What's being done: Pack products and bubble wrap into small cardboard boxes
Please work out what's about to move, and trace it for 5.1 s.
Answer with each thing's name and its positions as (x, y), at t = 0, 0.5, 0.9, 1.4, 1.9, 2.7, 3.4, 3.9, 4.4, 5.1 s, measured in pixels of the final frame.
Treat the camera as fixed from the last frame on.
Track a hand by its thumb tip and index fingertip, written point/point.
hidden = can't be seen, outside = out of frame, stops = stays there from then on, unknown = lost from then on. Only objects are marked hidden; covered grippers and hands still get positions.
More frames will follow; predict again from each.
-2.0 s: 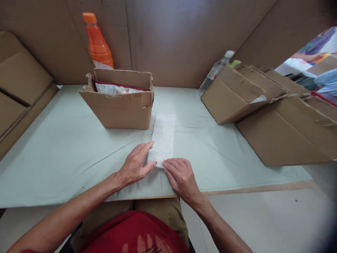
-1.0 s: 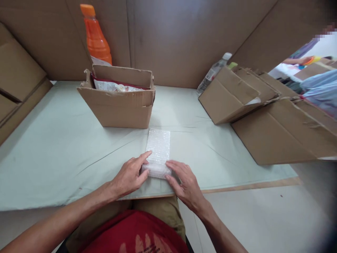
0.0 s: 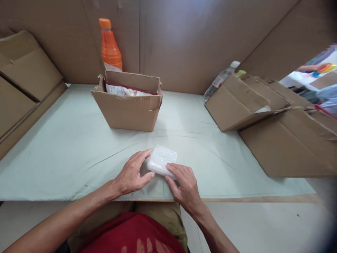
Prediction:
bubble wrap sheet: (162, 161) (165, 168) (166, 170) (153, 175) (156, 175) (167, 170) (151, 125) (124, 129) (168, 142) (168, 142)
small cardboard box with white snack packets: (131, 104) (131, 104) (131, 104) (131, 104) (131, 104) (131, 108) (125, 137) (125, 137) (123, 132) (180, 142)
left hand: (152, 171)/(154, 152) (152, 171)/(159, 155) (154, 179)/(152, 163) (154, 184)/(145, 158) (149, 189)/(150, 159) (117, 113)/(128, 94) (90, 165)/(92, 154) (90, 164)/(92, 151) (76, 158)/(48, 135) (142, 154)/(143, 138)
right hand: (167, 175)/(165, 168) (165, 181)/(165, 170) (171, 176)/(171, 170) (168, 182)/(172, 162) (159, 186)/(159, 165) (175, 165)/(171, 164) (137, 120)/(136, 118) (123, 128)/(114, 127) (168, 119)/(164, 113) (197, 168)/(201, 162)

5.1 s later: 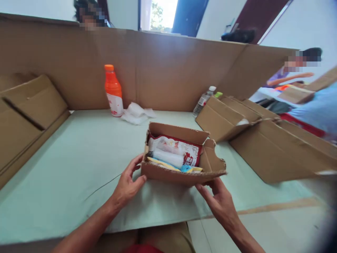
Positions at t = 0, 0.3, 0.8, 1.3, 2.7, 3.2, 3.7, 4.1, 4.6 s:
small cardboard box with white snack packets: (179, 158) (173, 162) (243, 172) (269, 165) (261, 160) (263, 161) (263, 159) (256, 157) (258, 158)
left hand: (146, 173)/(145, 156) (145, 176)/(139, 165) (172, 187)/(167, 170) (168, 193)/(167, 185) (168, 190)/(167, 184) (167, 190)/(166, 184) (167, 190)/(167, 184) (167, 191)/(168, 185) (166, 194)/(170, 188)
right hand: (198, 182)/(201, 176) (204, 190)/(203, 155) (248, 195)/(267, 186) (261, 178)/(308, 181) (258, 175)/(299, 176) (249, 192)/(262, 187) (259, 148)/(253, 142) (240, 120)/(238, 120) (241, 118)/(238, 118)

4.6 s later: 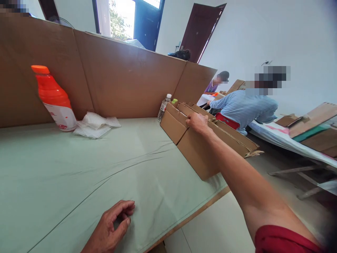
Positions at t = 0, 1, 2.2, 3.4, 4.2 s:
small cardboard box with white snack packets: (203, 151) hidden (196, 149) stops
small cardboard box with red snack packets: hidden hidden (29, 204) (61, 172) hidden
bubble wrap sheet: hidden hidden hidden (121, 131) (127, 150)
left hand: (127, 217)/(133, 206) outside outside (39, 208)/(39, 213) unknown
right hand: (187, 120)/(186, 120) (90, 171)/(87, 164) (105, 192)/(100, 186) (130, 141)/(128, 137) (112, 168)/(106, 154)

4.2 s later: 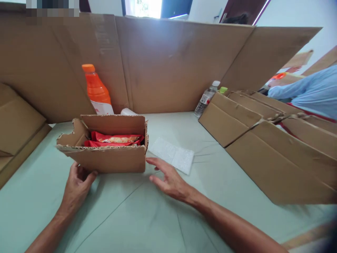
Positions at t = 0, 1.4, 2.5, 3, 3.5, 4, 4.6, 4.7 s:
small cardboard box with red snack packets: hidden (109, 156) (109, 156) (109, 156) (109, 156) (109, 156) (110, 153) (111, 170)
bubble wrap sheet: (172, 155) (171, 204) (165, 214) (165, 227) (161, 232) outside (201, 222) (225, 204)
right hand: (155, 174)/(148, 157) (188, 229)/(181, 217) (182, 246)/(171, 237) (183, 240)/(174, 227) (172, 239)/(167, 231) outside (211, 219)/(207, 209) (240, 207)/(236, 191)

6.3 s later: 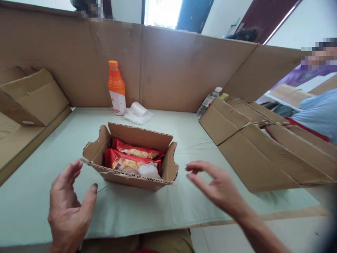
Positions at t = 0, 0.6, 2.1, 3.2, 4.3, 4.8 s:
small cardboard box with red snack packets: (133, 160) (197, 155) (211, 123) (216, 121) (209, 119) (209, 119)
small cardboard box with red and white snack bags: (33, 97) (33, 97) (33, 97) (33, 97) (33, 97) (25, 94)
left hand: (94, 186)/(72, 166) (168, 161)/(164, 149) (200, 164)/(199, 150) (194, 210)/(197, 191) (115, 158)/(122, 151) (12, 85)/(0, 73)
right hand: (183, 174)/(180, 165) (207, 179)/(209, 179) (207, 154)/(202, 151) (182, 121)/(186, 111) (174, 145)/(172, 140) (174, 145)/(173, 141)

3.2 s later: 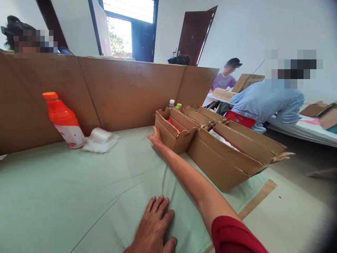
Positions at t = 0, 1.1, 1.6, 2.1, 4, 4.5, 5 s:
small cardboard box with red snack packets: (175, 131) (168, 131) stops
small cardboard box with red and white snack bags: outside outside outside outside (82, 202) (76, 203) (69, 205)
bubble wrap sheet: (101, 136) (101, 136) (101, 136) (101, 136) (101, 136) (99, 132) (133, 131)
left hand: (175, 243)/(175, 214) (53, 221)/(67, 203) outside outside (47, 249)/(42, 237) unknown
right hand: (148, 136)/(150, 125) (145, 164)/(144, 159) (145, 165)/(144, 159) (147, 165)/(143, 159) (128, 173)/(121, 174) (107, 131)/(103, 131) (143, 127)/(147, 130)

